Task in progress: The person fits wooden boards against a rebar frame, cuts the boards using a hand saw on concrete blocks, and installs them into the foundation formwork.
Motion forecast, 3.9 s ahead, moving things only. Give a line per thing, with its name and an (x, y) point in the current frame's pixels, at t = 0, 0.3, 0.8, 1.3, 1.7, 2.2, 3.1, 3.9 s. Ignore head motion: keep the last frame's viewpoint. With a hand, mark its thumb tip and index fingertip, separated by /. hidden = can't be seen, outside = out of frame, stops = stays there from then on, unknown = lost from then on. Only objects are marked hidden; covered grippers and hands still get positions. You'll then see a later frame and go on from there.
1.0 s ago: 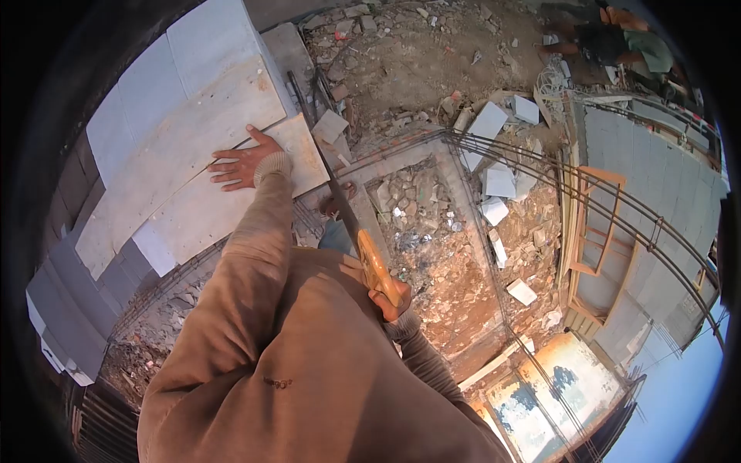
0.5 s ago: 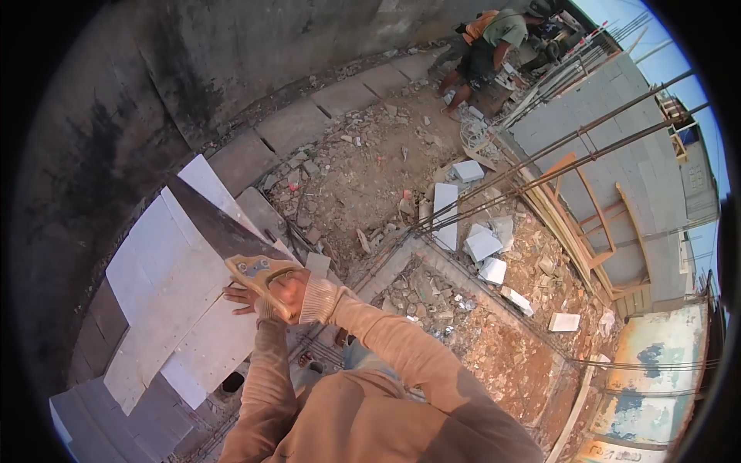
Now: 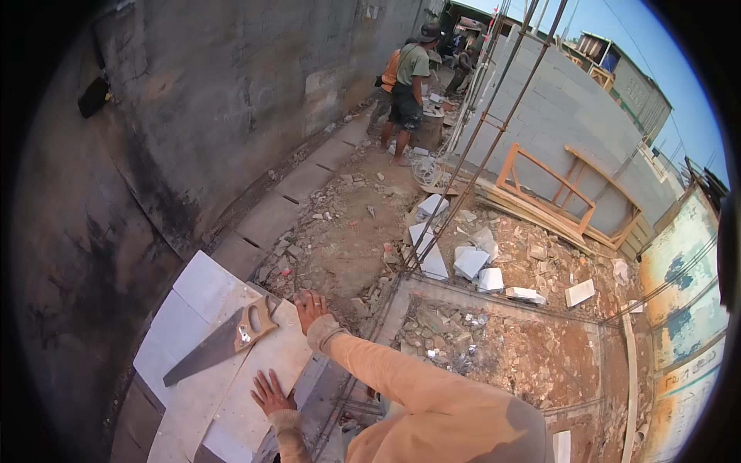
short cut wooden board: (266, 376) (266, 382) (484, 338) (569, 400) outside (533, 452) outside outside
left hand: (294, 392)/(268, 370) (294, 390)/(276, 371) (468, 353)/(458, 344) (537, 344)/(533, 339) (497, 363)/(495, 358) (570, 349)/(567, 350) (624, 399)/(624, 399) (637, 434)/(636, 435)
right hand: (305, 314)/(299, 296) (424, 387)/(431, 369) (467, 358)/(462, 353) (571, 408)/(562, 409) outside (535, 452)/outside outside outside

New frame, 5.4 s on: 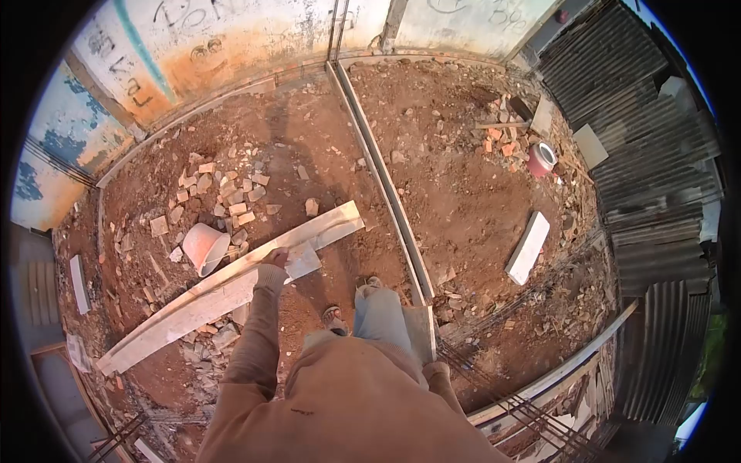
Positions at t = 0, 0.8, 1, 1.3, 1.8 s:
short cut wooden board: (421, 338) (446, 128) (419, 114) (388, 110) (336, 43)
left hand: (286, 254)/(287, 253) (309, 207)/(301, 208) (305, 185)/(300, 184) (301, 146)/(298, 151) (270, 55)/(268, 61)
right hand: (422, 363)/(430, 361) (445, 132)/(451, 133) (421, 119)/(426, 118) (395, 108)/(397, 107) (345, 42)/(344, 41)

